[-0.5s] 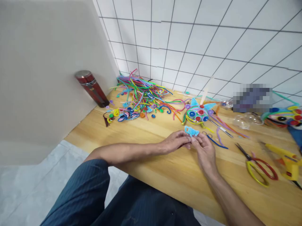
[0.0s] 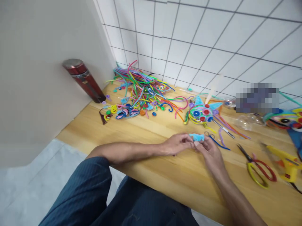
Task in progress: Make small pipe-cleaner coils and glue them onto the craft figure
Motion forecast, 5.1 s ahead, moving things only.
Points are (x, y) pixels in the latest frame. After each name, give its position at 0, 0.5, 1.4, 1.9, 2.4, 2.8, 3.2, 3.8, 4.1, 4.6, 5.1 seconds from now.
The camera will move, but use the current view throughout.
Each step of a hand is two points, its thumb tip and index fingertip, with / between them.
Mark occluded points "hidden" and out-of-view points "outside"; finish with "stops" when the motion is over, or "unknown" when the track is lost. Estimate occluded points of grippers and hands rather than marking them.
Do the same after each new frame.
yellow hot glue gun: (284, 161) (284, 161) (284, 161) (288, 161) (235, 154) (213, 147) (212, 147) (215, 147) (211, 145) (209, 143) (210, 142)
light blue triangular pipe-cleaner piece: (198, 137) (200, 147) (200, 151) stops
left hand: (194, 145)/(192, 146) (184, 144)/(184, 147) (184, 145)/(182, 146) (184, 145)/(183, 147) (185, 145)/(184, 146) (185, 145)/(183, 146) (185, 144)/(183, 146) (185, 144)/(182, 146) stops
right hand: (193, 141)/(195, 137) (197, 148)/(197, 148) (228, 153)/(226, 153) (277, 158)/(284, 161) (234, 160)/(236, 158) (213, 153)/(221, 159) (212, 152)/(218, 157) (215, 153)/(216, 154) (212, 151)/(210, 151) (211, 149)/(212, 155) (211, 149)/(214, 154)

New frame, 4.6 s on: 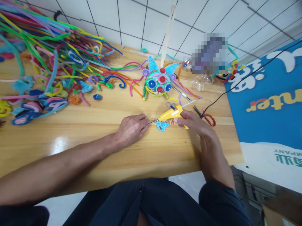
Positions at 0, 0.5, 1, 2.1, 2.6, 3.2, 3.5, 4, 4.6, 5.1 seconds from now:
left hand: (148, 123)/(146, 125) (146, 122)/(146, 125) (146, 121)/(147, 124) (146, 122)/(146, 124) (147, 122)/(147, 124) (147, 121)/(147, 125) (147, 121)/(147, 124) (149, 124)/(148, 127) (152, 128)/(150, 131) (151, 129)/(150, 132)

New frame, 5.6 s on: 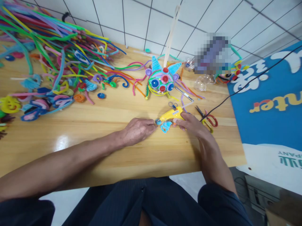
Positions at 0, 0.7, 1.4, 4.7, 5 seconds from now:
yellow hot glue gun: (172, 114) (173, 113) (182, 111) (193, 110) (187, 113)
left hand: (153, 128)/(152, 132) (154, 126)/(155, 128) (154, 119)/(153, 106) (144, 135)/(151, 128) (144, 139)/(148, 135)
right hand: (172, 120)/(180, 125) (173, 118)/(178, 125) (182, 117)/(180, 120) (188, 115)/(189, 123) (185, 120)/(186, 123)

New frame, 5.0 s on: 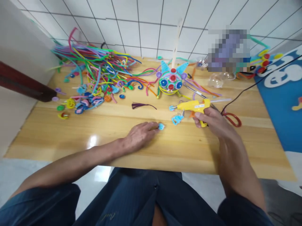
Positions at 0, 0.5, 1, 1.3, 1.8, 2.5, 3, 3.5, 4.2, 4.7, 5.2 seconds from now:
yellow hot glue gun: (195, 107) (182, 117) (183, 115) (179, 115) stops
left hand: (154, 132)/(159, 130) (154, 126)/(153, 127) (160, 122)/(160, 125) (160, 123)/(160, 126) (159, 122)/(159, 126) (159, 122)/(158, 126) stops
right hand: (193, 113)/(196, 118) (182, 123)/(186, 128) (185, 121)/(189, 125) (182, 119)/(185, 124) (178, 120)/(184, 125) stops

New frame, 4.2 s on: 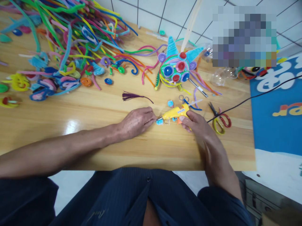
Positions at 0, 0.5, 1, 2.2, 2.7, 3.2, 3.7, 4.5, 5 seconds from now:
yellow hot glue gun: (177, 112) (177, 112) (177, 113) (178, 111) (187, 110) (205, 104) (200, 106) (212, 102) (228, 96)
small light blue coil: (159, 122) (159, 122) (157, 123) (158, 120) (154, 117) (109, 71) hidden hidden hidden
dark maroon tassel: (131, 96) (131, 96) (131, 96) (131, 96) (131, 96) (131, 96) (147, 96) (149, 113) (149, 111)
left hand: (155, 119)/(154, 122) (155, 119)/(155, 122) (155, 118)/(154, 121) (153, 112)/(152, 100) (154, 117)/(152, 118) (119, 72)/(117, 66) (146, 92)/(145, 94) (168, 95)/(165, 91) (169, 85)/(161, 89)
right hand: (179, 117)/(182, 121) (178, 118)/(182, 121) (178, 118)/(181, 121) (180, 117)/(182, 120) (189, 116)/(189, 119) (204, 111)/(203, 119) (199, 113)/(197, 121) (208, 111)/(200, 120) (205, 106)/(202, 102)

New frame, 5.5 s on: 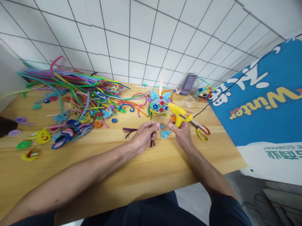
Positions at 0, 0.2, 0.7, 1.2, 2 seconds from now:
yellow hot glue gun: (180, 114) (178, 114) (178, 117) (178, 116) (173, 129)
dark maroon tassel: (152, 142) hidden hidden hidden (151, 134)
left hand: (164, 124)/(160, 127) (162, 124)/(160, 126) (166, 128)/(164, 128) (163, 126)/(160, 128) (157, 117)/(152, 122)
right hand: (168, 123)/(169, 118) (167, 124)/(169, 118) (165, 125)/(169, 121) (171, 122)/(169, 119) (170, 132)/(169, 127)

